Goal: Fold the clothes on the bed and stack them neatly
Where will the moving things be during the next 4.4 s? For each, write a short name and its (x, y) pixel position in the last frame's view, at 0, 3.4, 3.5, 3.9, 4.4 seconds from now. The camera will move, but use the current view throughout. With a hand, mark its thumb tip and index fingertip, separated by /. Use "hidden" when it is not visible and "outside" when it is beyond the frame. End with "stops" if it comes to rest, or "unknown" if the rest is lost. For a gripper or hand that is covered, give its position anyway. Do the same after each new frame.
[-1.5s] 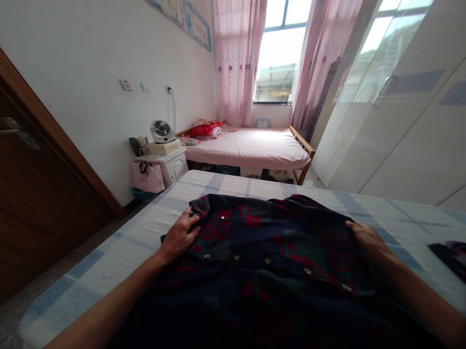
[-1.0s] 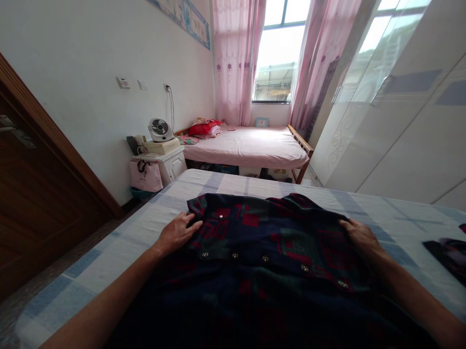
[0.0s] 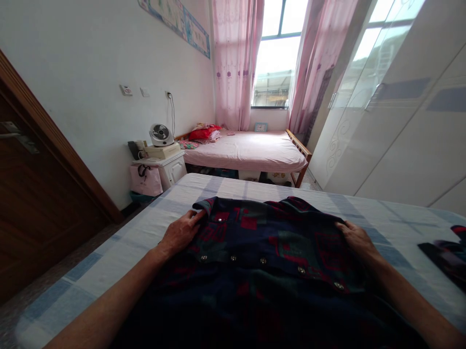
dark navy, red and green patterned shirt: (262, 271) (279, 229) (275, 236) (282, 230) (279, 261)
left hand: (198, 223)/(206, 212) (181, 223)/(183, 219) (185, 242)/(188, 230) (175, 225)/(177, 214) (174, 262)/(176, 248)
right hand: (334, 223)/(330, 223) (443, 272)/(422, 266) (415, 294)/(396, 284) (455, 278)/(437, 265) outside/(442, 339)

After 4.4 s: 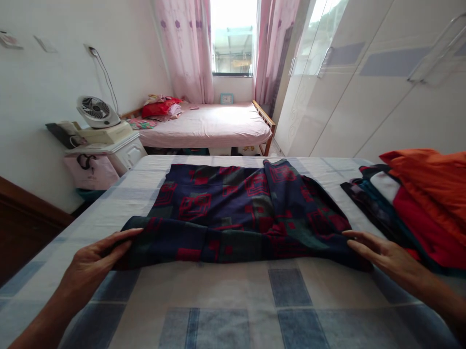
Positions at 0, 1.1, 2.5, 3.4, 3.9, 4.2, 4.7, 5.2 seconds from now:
dark navy, red and green patterned shirt: (242, 218) (231, 211) (241, 223) (233, 223) (231, 217) (229, 224) (231, 221) (231, 219)
left hand: (136, 244)/(140, 232) (141, 231)/(132, 216) (160, 192)/(161, 195) (179, 174)/(180, 178) (160, 158)/(160, 160) (168, 168)/(168, 167) (153, 232)/(165, 218) (150, 223)/(149, 224)
right hand: (350, 243)/(345, 238) (324, 200)/(326, 199) (316, 200)/(319, 198) (287, 172)/(292, 176) (301, 157)/(300, 159) (292, 165)/(296, 160) (342, 213)/(335, 209) (328, 226)/(327, 225)

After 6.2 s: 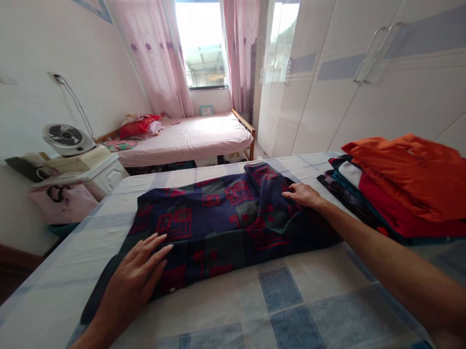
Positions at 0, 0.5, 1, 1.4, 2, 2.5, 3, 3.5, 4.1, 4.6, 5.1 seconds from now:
dark navy, red and green patterned shirt: (218, 228) (213, 226) (223, 223) (238, 220) (224, 224) (225, 225) (222, 225) (224, 223) (222, 231) stops
left hand: (164, 265)/(174, 245) (178, 253)/(186, 233) (250, 167)/(249, 164) (264, 162)/(261, 159) (172, 202)/(170, 193) (173, 234)/(171, 235) (158, 263)/(154, 244) (166, 264)/(169, 242) (154, 193)/(157, 188) (153, 196)/(158, 193) (135, 216)/(143, 210)
right hand: (283, 191)/(285, 191) (289, 203)/(285, 206) (288, 224)/(286, 231) (288, 227)/(287, 231) (289, 225)/(285, 228) (291, 222)/(285, 212) (294, 231)/(290, 230) (283, 240)/(274, 227) (267, 168)/(268, 164) (263, 166)/(264, 166) (285, 178)/(285, 173)

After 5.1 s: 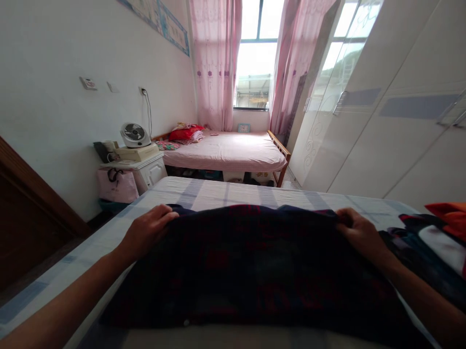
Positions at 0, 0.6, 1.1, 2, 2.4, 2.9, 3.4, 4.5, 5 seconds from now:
dark navy, red and green patterned shirt: (251, 267) (256, 272) (247, 268) (244, 270) (247, 269) (245, 252) (240, 249) (250, 274) (249, 278)
left hand: (171, 221)/(178, 217) (164, 249)/(178, 241) (182, 221)/(189, 218) (192, 238)/(192, 223) stops
right hand: (336, 224)/(334, 218) (337, 245)/(330, 239) (261, 224)/(258, 216) (285, 214)/(285, 221) (292, 215)/(290, 228) (297, 204)/(291, 208) (277, 209)/(284, 220) (282, 231)/(280, 222) (303, 226)/(290, 222)

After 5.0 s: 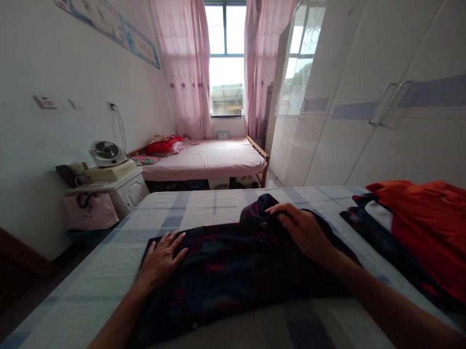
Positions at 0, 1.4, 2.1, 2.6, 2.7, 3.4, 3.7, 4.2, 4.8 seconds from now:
dark navy, red and green patterned shirt: (244, 267) (255, 266) (250, 268) (249, 267) (250, 267) (250, 267) (250, 267) (237, 254) (266, 257)
left hand: (185, 249)/(185, 234) (232, 257)/(248, 237) (205, 244)/(201, 241) (200, 241)/(199, 230) (207, 257)/(207, 240) (139, 268)/(135, 284) (151, 264)/(147, 282) (148, 287)/(155, 278) (197, 253)/(196, 235)
right hand: (281, 217)/(271, 216) (311, 224)/(295, 220) (302, 219)/(301, 225) (292, 217)/(287, 210) (283, 228)/(278, 216) (289, 252)/(280, 233) (238, 263)/(229, 246) (176, 262)/(184, 252) (193, 238)/(188, 246)

